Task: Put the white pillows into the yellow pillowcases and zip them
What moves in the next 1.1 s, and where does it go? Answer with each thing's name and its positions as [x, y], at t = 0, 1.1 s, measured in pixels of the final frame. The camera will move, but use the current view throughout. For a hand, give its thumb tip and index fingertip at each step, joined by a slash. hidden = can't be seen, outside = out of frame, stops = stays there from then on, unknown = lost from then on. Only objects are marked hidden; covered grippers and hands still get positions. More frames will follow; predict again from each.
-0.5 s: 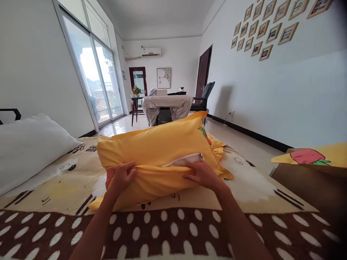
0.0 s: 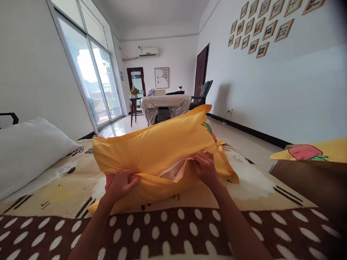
left hand: [140, 176]/[136, 181] [128, 227]/[117, 220]
right hand: [193, 157]/[192, 162] [190, 170]/[185, 171]

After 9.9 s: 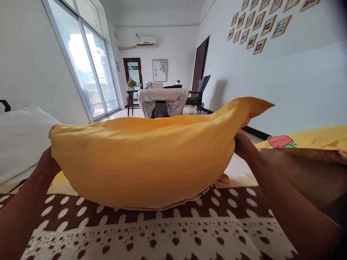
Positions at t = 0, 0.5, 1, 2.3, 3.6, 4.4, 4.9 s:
pillow in yellow carrot-print pillowcase: [149, 162] [146, 154] hidden [162, 125] [132, 62] [129, 103] [130, 126]
right hand: [228, 129]/[226, 131] [236, 92]/[244, 103] unknown

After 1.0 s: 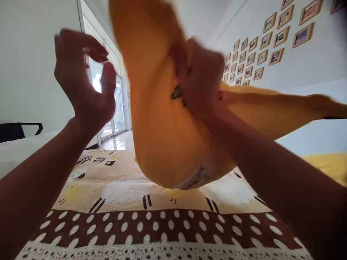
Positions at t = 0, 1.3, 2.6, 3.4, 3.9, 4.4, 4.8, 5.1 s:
pillow in yellow carrot-print pillowcase: hidden [171, 149] [152, 109] [147, 132] [147, 148] [148, 119] [145, 130] [140, 132]
left hand: [106, 73]/[110, 64] [131, 106]/[126, 110] [118, 93]/[113, 95] [113, 100]/[114, 107] [108, 115]/[109, 119] [104, 82]/[101, 89] [147, 82]/[146, 78] [162, 94]/[159, 85]

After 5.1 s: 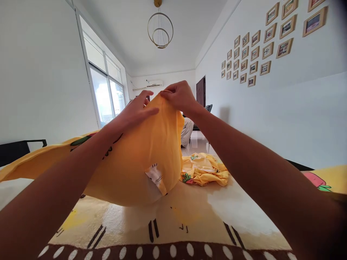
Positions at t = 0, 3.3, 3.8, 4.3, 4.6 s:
pillow in yellow carrot-print pillowcase: [138, 155] [178, 164] [167, 181] [172, 206] [167, 231]
right hand: [163, 94]/[166, 98] [264, 117]/[277, 128] [241, 130]/[252, 140] [246, 129]/[247, 131] [197, 193]/[194, 187]

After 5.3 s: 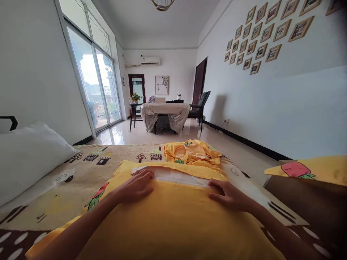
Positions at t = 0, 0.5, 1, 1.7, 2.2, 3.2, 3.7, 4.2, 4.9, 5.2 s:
pillow in yellow carrot-print pillowcase: [168, 213] [168, 208] [169, 210] [166, 214] [167, 227] [173, 249] [153, 225] [153, 227] [154, 212] [153, 217]
left hand: [150, 187]/[153, 182] [156, 171]/[154, 174] [154, 170]/[152, 166] [140, 174]/[142, 178] [124, 230]/[130, 233] [113, 236]/[110, 257] [106, 195]/[99, 202] [119, 190]/[113, 199] [145, 178]/[139, 187] [131, 184]/[128, 189]
right hand: [208, 193]/[211, 193] [201, 177]/[206, 185] [199, 177]/[199, 180] [185, 183]/[190, 169] [250, 210]/[238, 202] [259, 224]/[259, 233] [189, 191]/[200, 192] [184, 193]/[191, 196] [172, 177]/[175, 179] [191, 175]/[190, 176]

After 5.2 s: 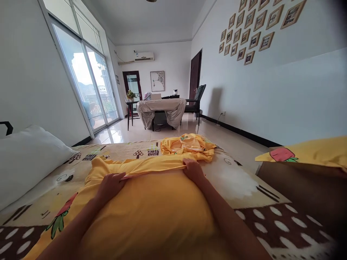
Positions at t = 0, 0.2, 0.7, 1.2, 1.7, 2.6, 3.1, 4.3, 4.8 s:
pillow in yellow carrot-print pillowcase: [149, 206] [152, 207] [150, 204] [154, 203] [150, 188] [150, 190] [151, 190] [148, 191] [151, 195]
left hand: [127, 177]/[125, 182] [120, 177]/[115, 185] [111, 179]/[105, 186] [155, 189]/[161, 186] [198, 192]/[201, 186] [195, 179]/[196, 171] [195, 186]/[200, 183] unknown
right hand: [184, 166]/[184, 167] [201, 168]/[199, 167] [203, 166]/[197, 164] [191, 175]/[186, 173] [201, 168]/[195, 164] [199, 168]/[194, 167] [200, 173]/[193, 165] [193, 167]/[191, 163] [198, 168]/[193, 166]

